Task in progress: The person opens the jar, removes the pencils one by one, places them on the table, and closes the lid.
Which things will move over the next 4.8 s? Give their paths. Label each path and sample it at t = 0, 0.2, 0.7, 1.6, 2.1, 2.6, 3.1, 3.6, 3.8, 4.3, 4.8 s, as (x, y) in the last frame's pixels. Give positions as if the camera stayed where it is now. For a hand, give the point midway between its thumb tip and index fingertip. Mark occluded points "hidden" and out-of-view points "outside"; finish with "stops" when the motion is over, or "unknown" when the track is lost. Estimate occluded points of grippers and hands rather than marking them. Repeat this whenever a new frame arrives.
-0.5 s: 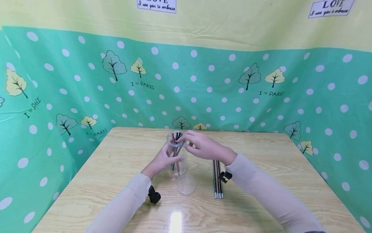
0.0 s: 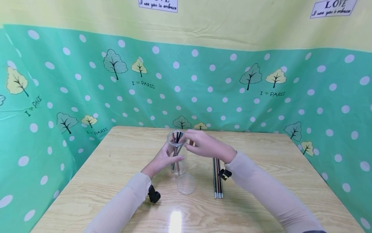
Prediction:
light blue striped pencil: hidden (178, 151) (178, 151) (183, 142) (186, 136) (190, 130) (195, 127) (202, 123) (207, 123) (224, 130) (230, 142)
right hand: (180, 145) (180, 145) (180, 142) (187, 127) (193, 120) (199, 115) (206, 110) (216, 106) (220, 106) (228, 108) (229, 117)

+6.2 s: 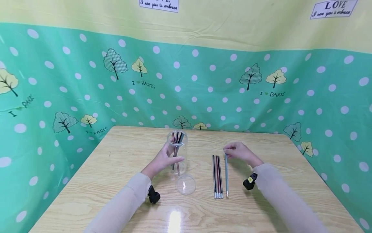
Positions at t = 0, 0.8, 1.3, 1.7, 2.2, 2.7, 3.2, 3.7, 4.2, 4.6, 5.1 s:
right hand: (223, 151) (219, 157) (219, 156) (218, 156) (218, 156) (219, 155) (221, 151) (213, 144) (196, 136) (184, 135) (175, 134)

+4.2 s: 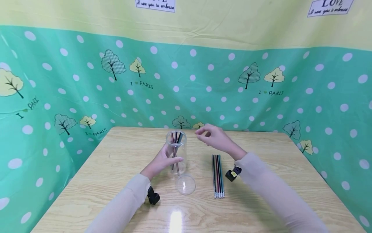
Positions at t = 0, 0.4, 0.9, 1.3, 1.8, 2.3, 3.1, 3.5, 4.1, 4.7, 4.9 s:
red striped pencil: (175, 153) (175, 153) (175, 153) (175, 153) (176, 153) (176, 153) (177, 150) (180, 145) (184, 136) (193, 127) (195, 126)
right hand: (194, 136) (182, 135) (173, 134) (171, 135) (169, 138) (169, 138) (178, 130) (184, 126) (193, 119) (206, 109) (209, 108)

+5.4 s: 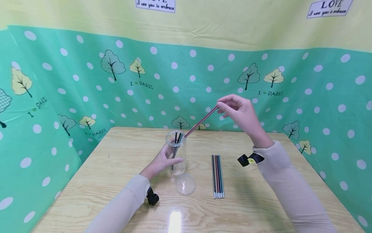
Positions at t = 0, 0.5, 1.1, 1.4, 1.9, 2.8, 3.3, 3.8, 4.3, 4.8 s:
red striped pencil: (201, 122) (209, 123) (218, 132) (221, 137) (223, 148) (226, 170) (225, 176) (223, 177) stops
right hand: (217, 104) (224, 100) (225, 105) (225, 110) (223, 122) (222, 146) (221, 154) (220, 156) stops

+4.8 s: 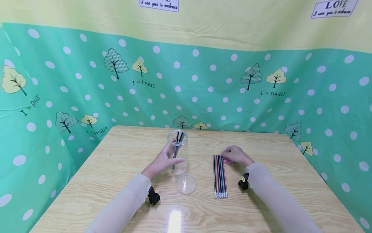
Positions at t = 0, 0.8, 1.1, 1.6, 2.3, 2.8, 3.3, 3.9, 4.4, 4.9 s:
right hand: (220, 156) (221, 153) (219, 148) (209, 143) (189, 136) (180, 133) (177, 133) (175, 135) (174, 137) (175, 134)

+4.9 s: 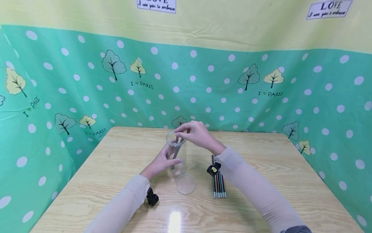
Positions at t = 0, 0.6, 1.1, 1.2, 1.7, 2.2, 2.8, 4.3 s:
dark blue striped pencil: (176, 150) (178, 143) (182, 137) (183, 135) (189, 130) (195, 128) (202, 123) (228, 149)
right hand: (174, 134) (180, 126) (188, 118) (189, 117) (198, 112) (209, 109) (222, 105) (229, 121)

